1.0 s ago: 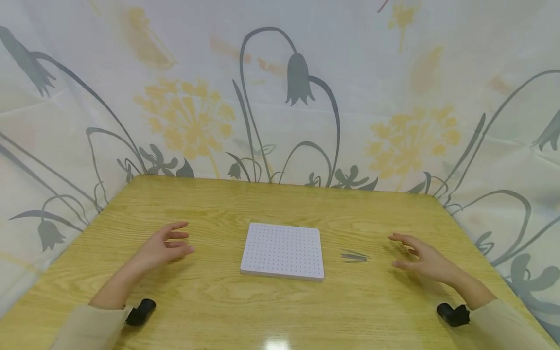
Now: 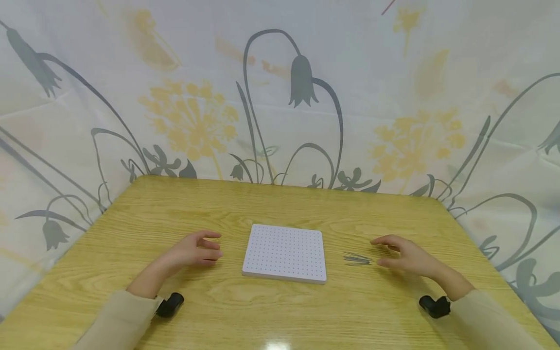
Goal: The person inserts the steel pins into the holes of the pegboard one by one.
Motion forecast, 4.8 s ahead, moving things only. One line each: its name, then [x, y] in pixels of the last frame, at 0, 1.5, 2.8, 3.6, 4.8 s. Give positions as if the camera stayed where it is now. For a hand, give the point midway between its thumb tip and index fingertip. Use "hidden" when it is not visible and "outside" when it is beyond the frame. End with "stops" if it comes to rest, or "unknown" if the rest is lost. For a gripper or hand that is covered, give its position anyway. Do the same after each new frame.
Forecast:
thin steel pin: [358, 255] [358, 255] [359, 255] [351, 240] [331, 241]
left hand: [226, 243] [250, 253] stops
right hand: [375, 251] [357, 254] [356, 252] [350, 241] [331, 241]

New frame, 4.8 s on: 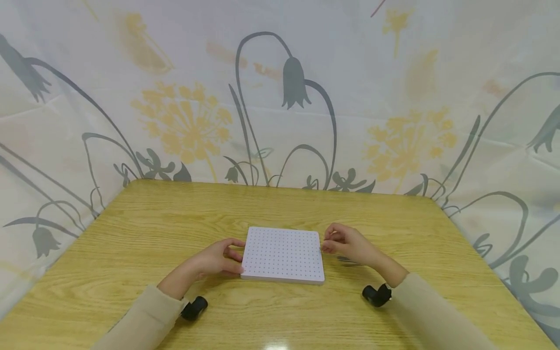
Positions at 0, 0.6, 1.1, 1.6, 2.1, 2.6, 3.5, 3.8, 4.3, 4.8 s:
thin steel pin: [326, 242] [319, 242] [310, 240] [305, 237] [300, 233] [289, 231] [272, 227] [268, 228] [271, 230] [267, 238]
right hand: [326, 242] [318, 243] [311, 243] [304, 241] [298, 237] [289, 234] [272, 231] [269, 232] [272, 231] [270, 237]

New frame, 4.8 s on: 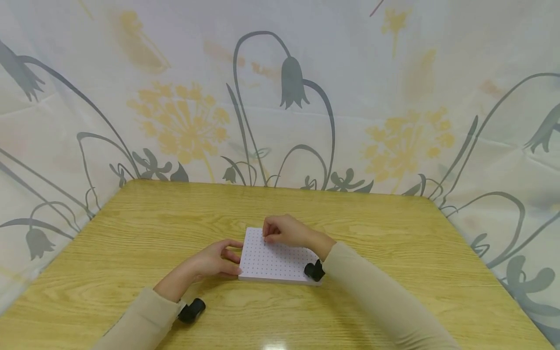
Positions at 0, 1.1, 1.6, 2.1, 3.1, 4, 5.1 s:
right hand: [268, 238] [286, 242] [299, 244] [311, 244] [339, 251] [351, 255] [350, 254]

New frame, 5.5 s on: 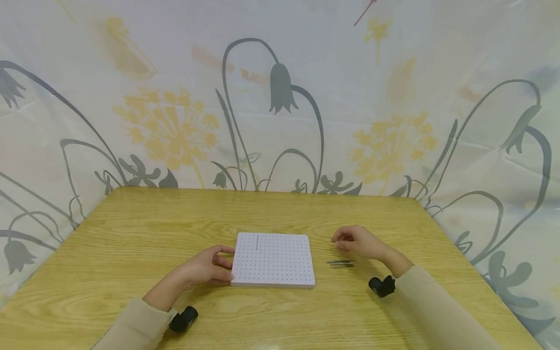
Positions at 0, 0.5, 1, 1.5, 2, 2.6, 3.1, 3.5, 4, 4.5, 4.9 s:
thin steel pin: [335, 242] [324, 236] [313, 234] [300, 233] [286, 234] [272, 235] [263, 236] [261, 238] [261, 243] stops
right hand: [335, 243] [323, 238] [311, 236] [299, 237] [287, 237] [273, 238] [265, 240] [264, 243] [265, 245] [277, 246] [284, 246]

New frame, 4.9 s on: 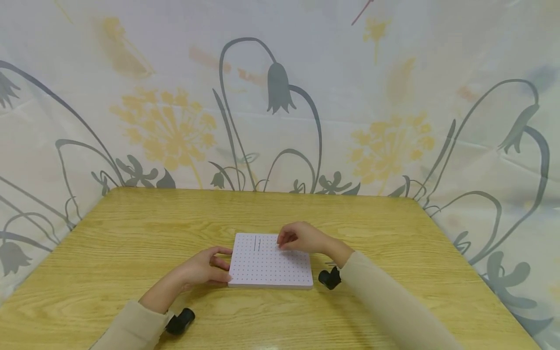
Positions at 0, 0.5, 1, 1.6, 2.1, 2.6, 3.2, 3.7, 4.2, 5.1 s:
thin steel pin: [337, 262] [337, 262] [337, 262] [337, 262] [337, 262] [337, 262] [339, 262] [338, 253] [325, 247] [301, 239]
right hand: [282, 246] [293, 247] [307, 246] [322, 253] [334, 256] [341, 261] [341, 260] [339, 254] [325, 249] [300, 242]

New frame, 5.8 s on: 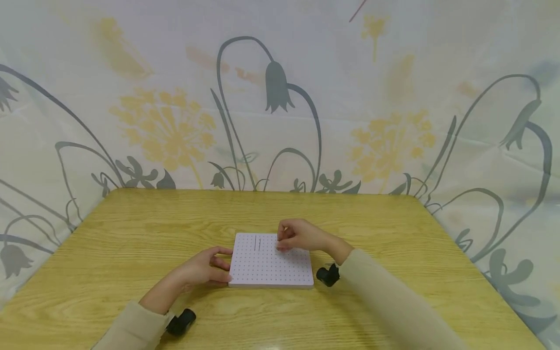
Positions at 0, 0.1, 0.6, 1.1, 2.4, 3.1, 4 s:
thin steel pin: [282, 237] [279, 236] [267, 236] [264, 241] stops
right hand: [281, 242] [278, 242] [267, 242] [266, 242] [292, 249] [314, 250] [335, 258]

